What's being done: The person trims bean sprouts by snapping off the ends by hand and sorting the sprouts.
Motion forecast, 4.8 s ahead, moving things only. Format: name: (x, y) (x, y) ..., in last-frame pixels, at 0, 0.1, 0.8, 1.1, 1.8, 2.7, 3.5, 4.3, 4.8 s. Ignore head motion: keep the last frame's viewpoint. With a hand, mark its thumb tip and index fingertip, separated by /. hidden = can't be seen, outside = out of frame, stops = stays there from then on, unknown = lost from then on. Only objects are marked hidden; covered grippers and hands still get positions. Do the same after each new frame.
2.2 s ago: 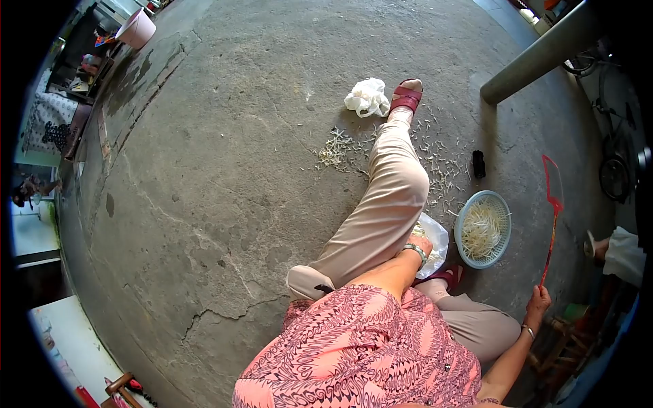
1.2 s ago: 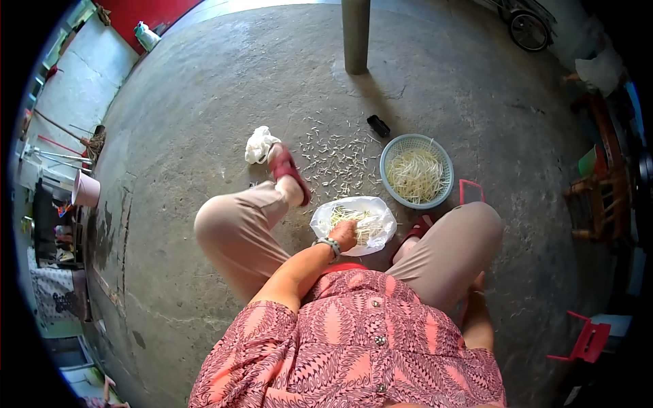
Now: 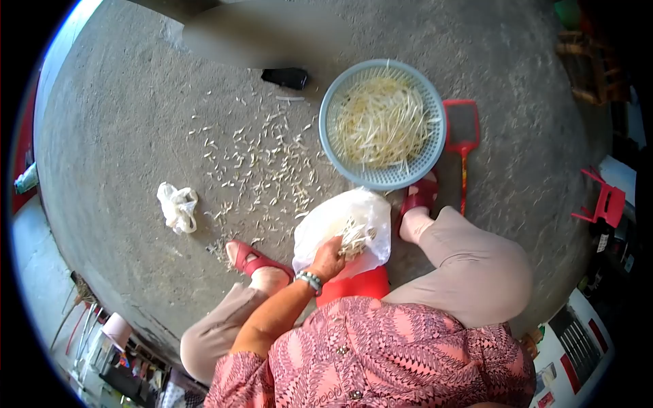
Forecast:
bunch of bean sprouts: (352, 242) (350, 242) (335, 264) (337, 274) (300, 367) (213, 338) (244, 350) (271, 359) (248, 341)
left hand: (341, 251)/(343, 244) (340, 253)/(342, 245) (326, 270)/(331, 262) (337, 275)/(330, 272) (315, 371)/(323, 363) (215, 340)/(221, 329) (252, 357)/(263, 345) (283, 371)/(299, 361) (265, 352)/(272, 348)
right hand: (402, 222)/(403, 223) (402, 220)/(403, 221) (465, 226)/(461, 221) (555, 259)/(549, 232) (339, 339)/(330, 323) (283, 377)/(302, 371) (310, 360)/(321, 363) (287, 360)/(284, 350) (277, 346)/(274, 346)

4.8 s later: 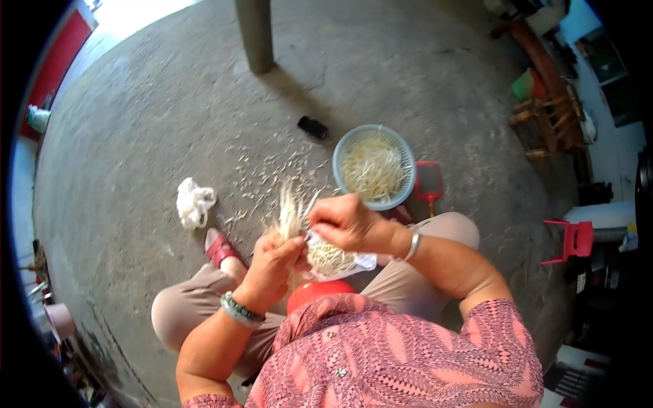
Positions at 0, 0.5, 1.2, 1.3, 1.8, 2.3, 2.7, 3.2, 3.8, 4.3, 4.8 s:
bunch of bean sprouts: (290, 224) (287, 217) (293, 228) (289, 225) (290, 228) (292, 229) (293, 231) (294, 229) (282, 225) (277, 225) (276, 225)
left hand: (300, 238)/(305, 240) (298, 236)/(304, 232) (302, 238)/(314, 232) (297, 234)/(308, 227) (299, 235)/(303, 242) (302, 236)/(307, 243) (303, 240)/(305, 247) (300, 241)/(312, 239) (290, 233)/(299, 224) (283, 233)/(295, 228) (282, 231)/(295, 224)
right hand: (316, 225)/(314, 223) (307, 209)/(299, 196) (320, 209)/(315, 207) (323, 207)/(319, 205) (336, 206)/(335, 208) (319, 209)/(319, 211) (326, 195)/(317, 185) (307, 222)/(306, 218) (314, 217)/(315, 212) (313, 213)/(308, 209) (315, 222)/(316, 221)

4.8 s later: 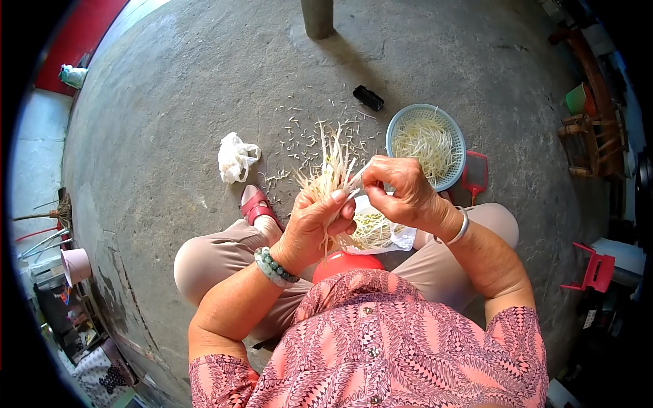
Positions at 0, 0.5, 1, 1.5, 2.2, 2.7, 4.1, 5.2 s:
bunch of bean sprouts: (332, 183) (332, 184) (339, 188) (336, 188) (338, 190) (342, 191) (336, 192) (336, 197)
left hand: (337, 191)/(352, 185) (338, 193)/(349, 189) (349, 196)/(359, 192) (340, 197)/(355, 194) (352, 201)/(356, 202) (355, 203)/(358, 193) (346, 207)/(351, 199) (345, 209)/(353, 203)
right hand: (372, 187)/(373, 185) (367, 181)/(361, 166) (366, 184)/(362, 183) (376, 164)/(371, 155) (357, 196)/(358, 186) (356, 199)/(354, 188) (364, 180)/(357, 163) (352, 200)/(350, 194)

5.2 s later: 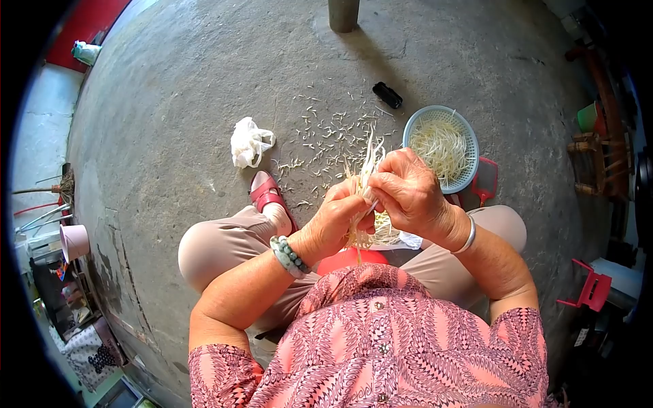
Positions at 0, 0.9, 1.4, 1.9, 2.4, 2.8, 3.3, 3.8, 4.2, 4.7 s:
right hand: (378, 191)/(377, 184) (369, 189)/(372, 183) (372, 189)/(378, 185) (385, 161)/(383, 148) (370, 199)/(359, 188) (371, 199)/(372, 197) (375, 196)/(376, 192) (382, 184)/(381, 182) (372, 187)/(373, 180) (384, 162)/(388, 161)

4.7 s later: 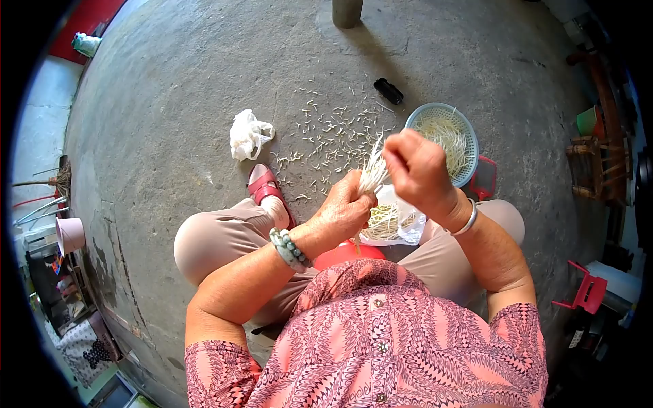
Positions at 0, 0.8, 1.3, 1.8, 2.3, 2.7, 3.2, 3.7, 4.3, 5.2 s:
bunch of bean sprouts: (369, 181) (371, 184) (371, 190) (379, 189) (374, 188) (381, 183) (376, 190) (377, 190) (350, 150) (321, 160)
left hand: (375, 196)/(375, 190) (373, 197)/(375, 194) (368, 200)/(371, 187) (384, 203)/(387, 200) (389, 197)/(387, 203) (380, 187)/(384, 198) (385, 198)/(386, 197) (384, 197)/(381, 203) (351, 153)/(359, 170) (323, 167)/(332, 175)
right hand: (388, 152)/(393, 152) (387, 163)/(386, 157) (379, 181)/(379, 177) (398, 139)/(396, 120) (390, 170)/(388, 167) (404, 139)/(398, 116) (389, 178)/(389, 173) (390, 178)/(387, 170) (403, 151)/(399, 135) (355, 134)/(349, 128)

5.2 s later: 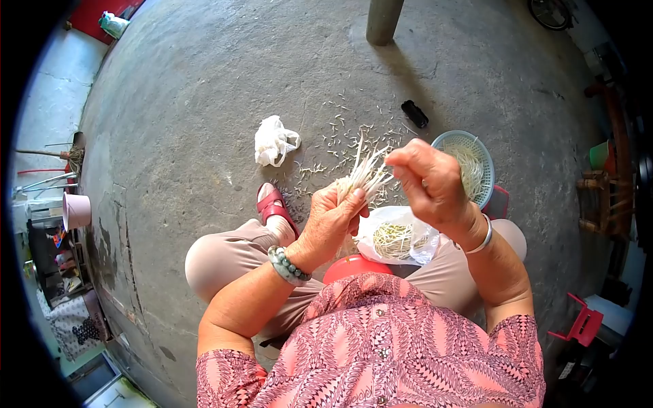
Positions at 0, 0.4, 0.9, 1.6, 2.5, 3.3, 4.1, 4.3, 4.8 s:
bunch of bean sprouts: (359, 184) (361, 187) (375, 189) (382, 199) (381, 200) (373, 197) (378, 199) (378, 200) (361, 184)
left hand: (361, 190)/(367, 198) (368, 194)/(374, 203) (373, 193)/(378, 208) (381, 202)/(381, 219) (380, 203)/(380, 221) (378, 202)/(381, 217) (375, 201)/(379, 216) (377, 202)/(379, 218) (364, 189)/(374, 193)
right hand: (398, 166)/(394, 160) (381, 189)/(382, 183) (415, 162)/(414, 164) (414, 157)/(415, 156) (407, 164)/(415, 164) (392, 186)/(393, 182) (408, 179)/(408, 182) (408, 171)/(408, 178) (406, 163)/(398, 170)

